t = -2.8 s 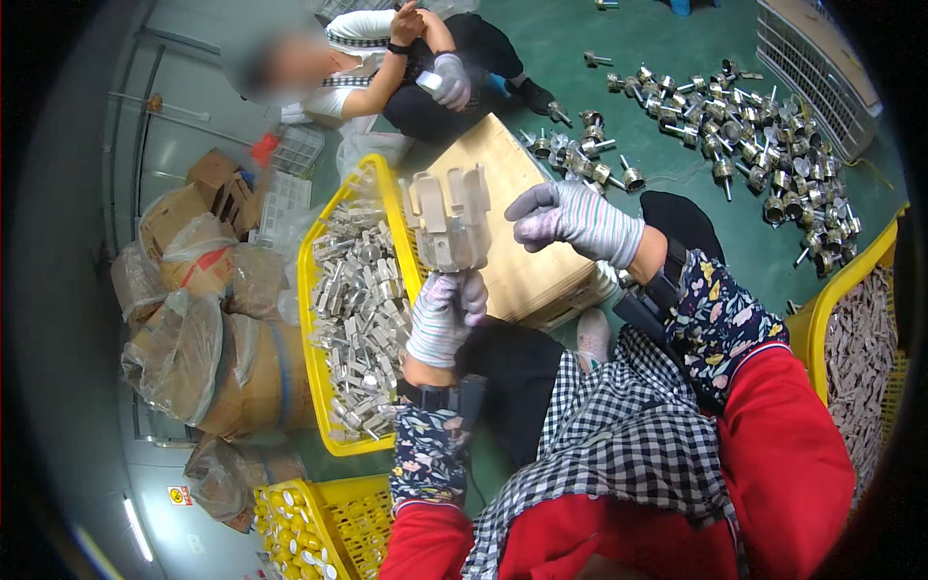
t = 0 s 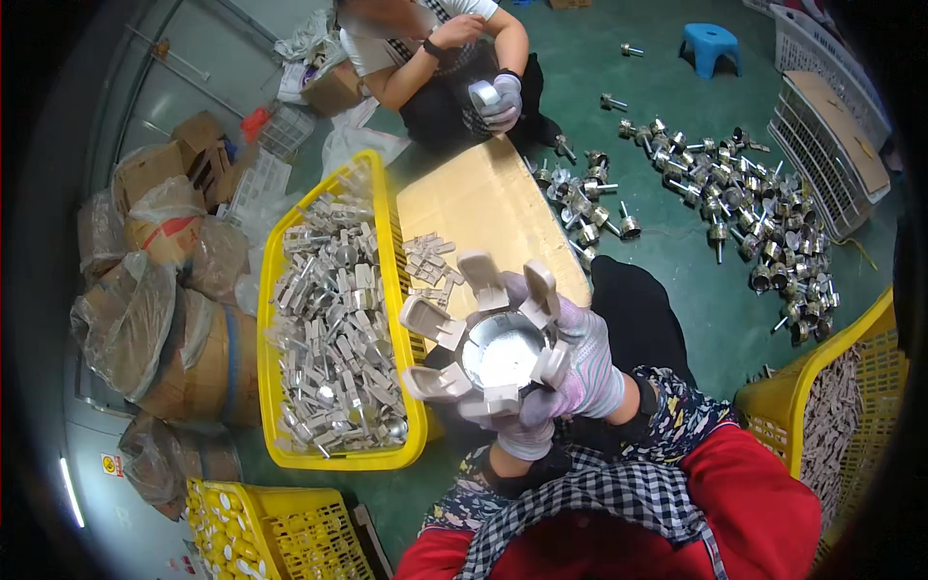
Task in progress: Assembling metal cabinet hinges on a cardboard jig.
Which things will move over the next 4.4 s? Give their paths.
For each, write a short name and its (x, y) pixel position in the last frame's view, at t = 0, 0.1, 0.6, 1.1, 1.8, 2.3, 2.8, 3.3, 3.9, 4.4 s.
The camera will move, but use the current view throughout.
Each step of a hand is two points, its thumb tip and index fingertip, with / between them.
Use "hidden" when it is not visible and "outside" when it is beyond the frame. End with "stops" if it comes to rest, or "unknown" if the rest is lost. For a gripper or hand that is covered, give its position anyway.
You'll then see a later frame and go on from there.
round metal cup assembly with grey prongs: (496, 345) (499, 348) (495, 289) (522, 325) (326, 286) hidden hidden hidden hidden hidden
left hand: (452, 382)/(497, 329) (449, 377)/(498, 328) (455, 321)/(519, 295) (489, 341)/(500, 288) (312, 299)/(352, 309) (434, 381)/(431, 354) (571, 461)/(570, 444) (513, 491)/(508, 475) (360, 538)/(355, 530) (609, 344)/(595, 316)
right hand: (521, 427)/(511, 272) (507, 414)/(514, 270) (504, 338)/(500, 235) (533, 366)/(534, 260) (558, 350)/(562, 325) (551, 386)/(545, 353) (570, 328)/(568, 299) (580, 328)/(576, 299) (585, 324)/(584, 294) (599, 317)/(597, 289)

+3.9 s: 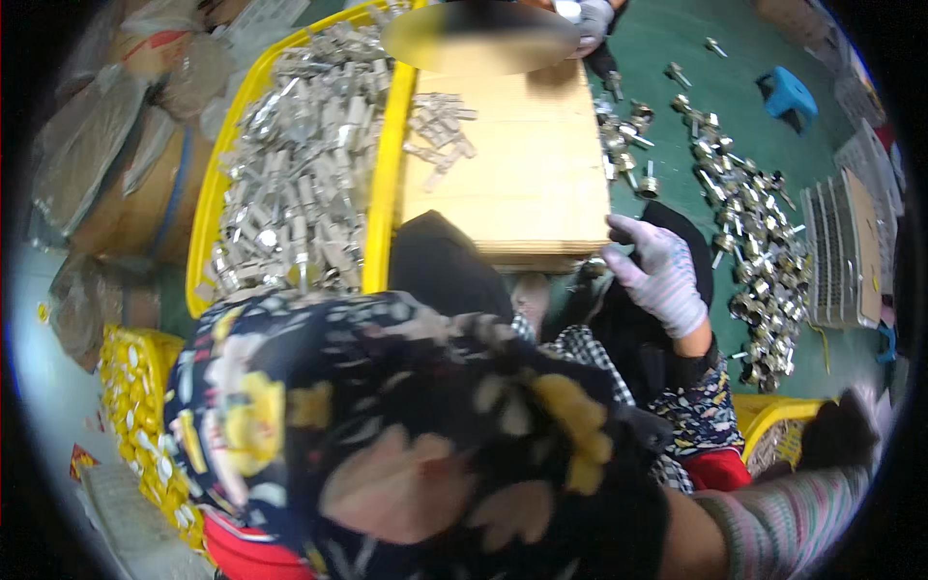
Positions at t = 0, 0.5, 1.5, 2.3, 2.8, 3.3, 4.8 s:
left hand: (270, 430)/(266, 419) (685, 286)/(678, 249) (568, 36)/(568, 51) (568, 231)/(574, 246) (547, 223)/(547, 235) (522, 221)/(521, 234) (551, 235)/(551, 252)
right hand: (609, 253)/(616, 222) (623, 253)/(629, 223) (628, 249)/(632, 224) (634, 262)/(644, 234) (810, 401)/(818, 395) (710, 469)/(719, 492) (836, 441)/(839, 426)

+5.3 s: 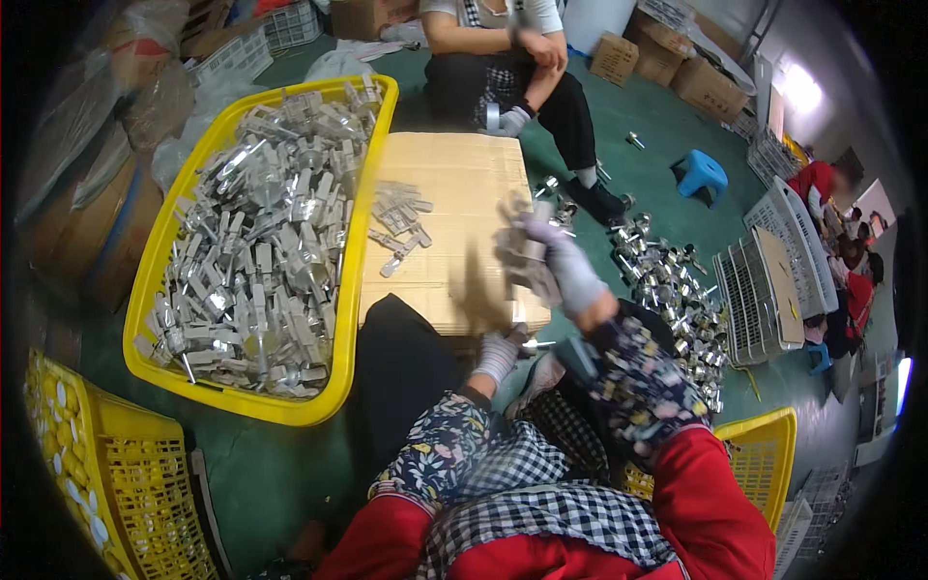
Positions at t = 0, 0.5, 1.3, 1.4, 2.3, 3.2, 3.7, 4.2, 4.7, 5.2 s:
strip of clear tape: (513, 307) hidden hidden hidden hidden hidden hidden (513, 265) (516, 268) (518, 272)
handful of grey hinge pieces: (522, 249) (409, 230) (409, 230) (409, 230) (409, 230) (409, 230) (409, 230) (409, 230) hidden hidden
handful of grey hinge pieces: hidden hidden hidden hidden hidden hidden (695, 482) (742, 336) (420, 233) (430, 240)
left hand: (524, 336)/(514, 327) (508, 348)/(510, 339) (475, 315)/(480, 329) (474, 316)/(479, 331) (469, 315)/(473, 330) (478, 321)/(483, 335) (500, 320)/(503, 334) (522, 322)/(527, 338) (532, 337)/(530, 346) (530, 326)/(532, 340)
right hand: (536, 220)/(521, 217) (473, 219)/(468, 211) (654, 453)/(685, 449) (638, 451)/(669, 443) (629, 457)/(641, 455) (603, 495)/(607, 494) (703, 471)/(696, 467) (763, 333)/(745, 302) (425, 204)/(430, 199) (615, 229)/(612, 206)

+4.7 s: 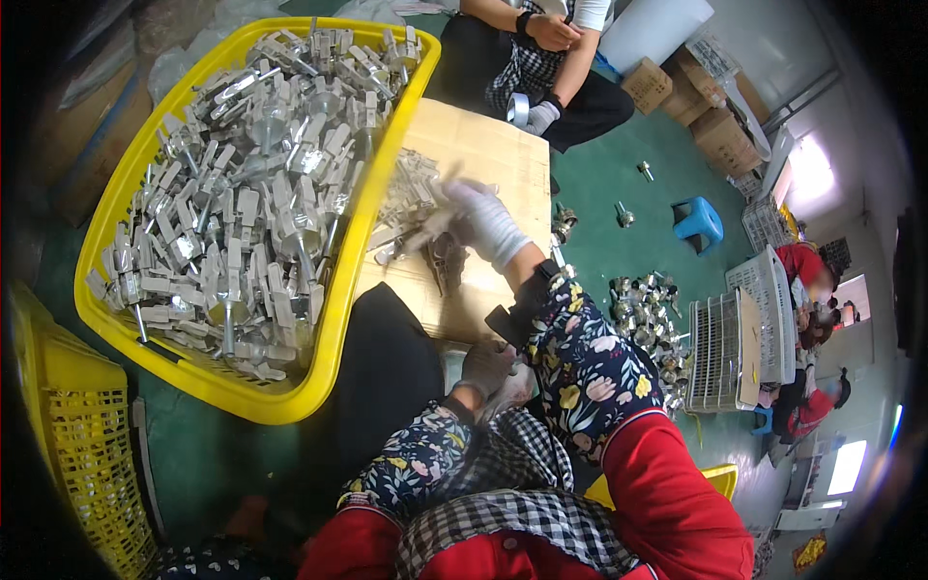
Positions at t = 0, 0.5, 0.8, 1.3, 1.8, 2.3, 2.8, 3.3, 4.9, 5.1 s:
handful of grey hinge pieces: hidden hidden hidden hidden hidden hidden (688, 515) (584, 261) (412, 205) (406, 208)
left hand: (515, 351)/(509, 358) (517, 341)/(515, 354) (503, 336)/(497, 351) (486, 331)/(471, 341) (487, 328)/(470, 338) (495, 330)/(480, 340) (502, 333)/(495, 344) (510, 343)/(506, 348) (519, 381)/(517, 356) (476, 350)/(493, 341)
right hand: (449, 191)/(451, 185) (641, 276)/(641, 250) (739, 480)/(741, 479) (587, 536)/(592, 534) (584, 502)/(588, 501) (609, 500)/(606, 492) (699, 512)/(705, 501) (589, 252)/(581, 212) (444, 182)/(448, 174) (449, 203)/(453, 194)

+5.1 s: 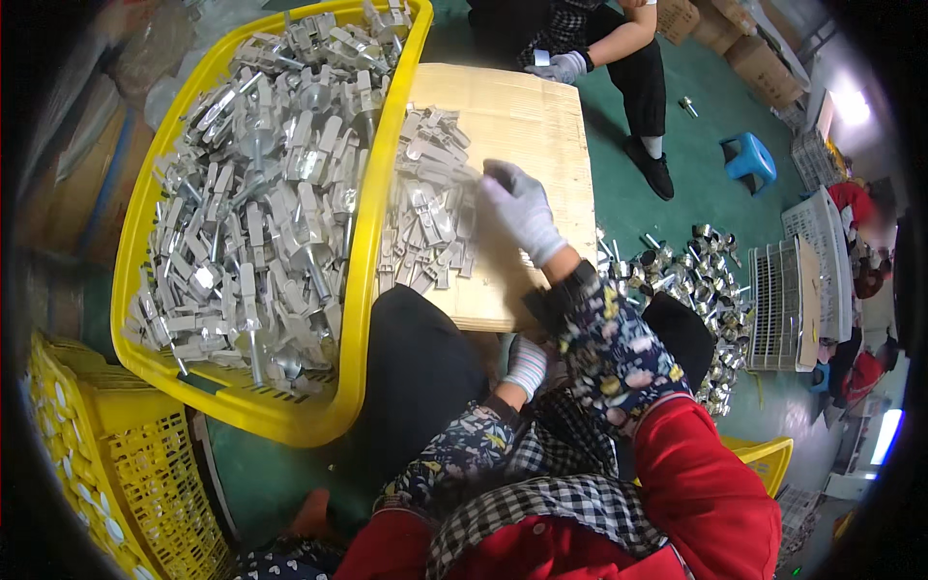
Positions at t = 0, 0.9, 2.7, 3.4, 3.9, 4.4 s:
strip of clear tape: hidden (547, 259) (553, 261) (566, 246) hidden hidden
flat grey hinge piece with metal clip: hidden (616, 271) (576, 292) (572, 291) hidden hidden
left hand: (532, 326)/(550, 315) (556, 318)/(556, 321) (562, 320)/(559, 327) (565, 318)/(564, 325) (548, 340)/(541, 330) (556, 348)/(553, 326)
right hand: (481, 178)/(485, 165) (615, 257)/(615, 236) (585, 282)/(593, 277) (591, 284)/(610, 269) (496, 235)/(503, 233) (496, 205)/(515, 206)

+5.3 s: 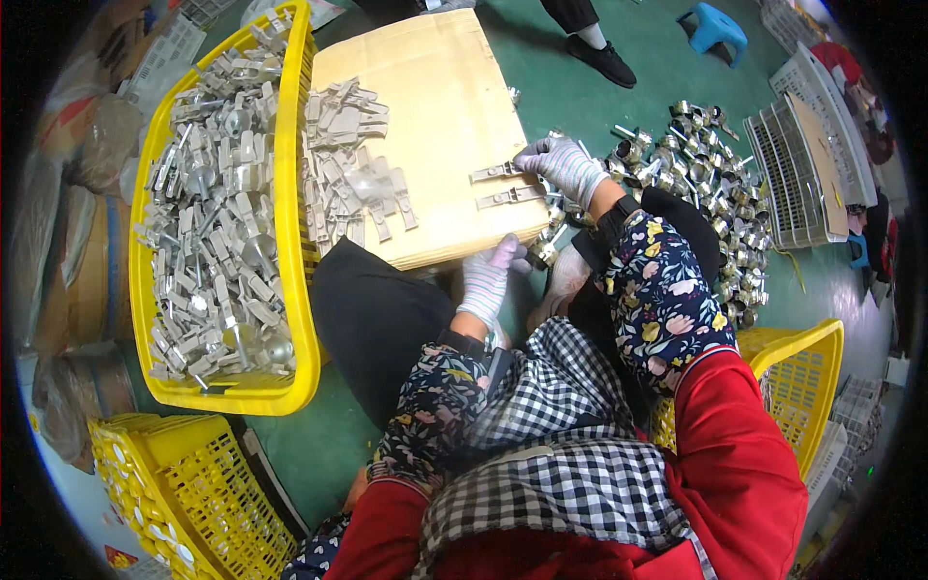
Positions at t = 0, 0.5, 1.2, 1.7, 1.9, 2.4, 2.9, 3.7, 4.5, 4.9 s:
strip of clear tape: (486, 145) (484, 148) (487, 140) (504, 118) (488, 121) (476, 129) (478, 135) (479, 138) (492, 128) (479, 103)
flat grey hinge piece with metal clip: (405, 199) (405, 199) (405, 199) (407, 209) (407, 214) (485, 141) (487, 151) (487, 153) (498, 149) hidden
left hand: (514, 238)/(517, 242) (513, 239)/(515, 244) (522, 237)/(527, 246) (529, 256)/(531, 246) (522, 251)/(520, 239) (514, 236)/(520, 242) (515, 240)/(517, 246) (515, 240)/(517, 246) (530, 236)/(534, 247) (521, 245)/(530, 233)
right hand: (518, 164)/(523, 161) (514, 165)/(520, 166) (519, 157)/(529, 137) (429, 217)/(439, 197) (432, 220)/(445, 201) (510, 137)/(512, 133) (508, 140)/(511, 141) (506, 142)/(514, 143) (513, 127)/(523, 112) (411, 188)/(410, 173)

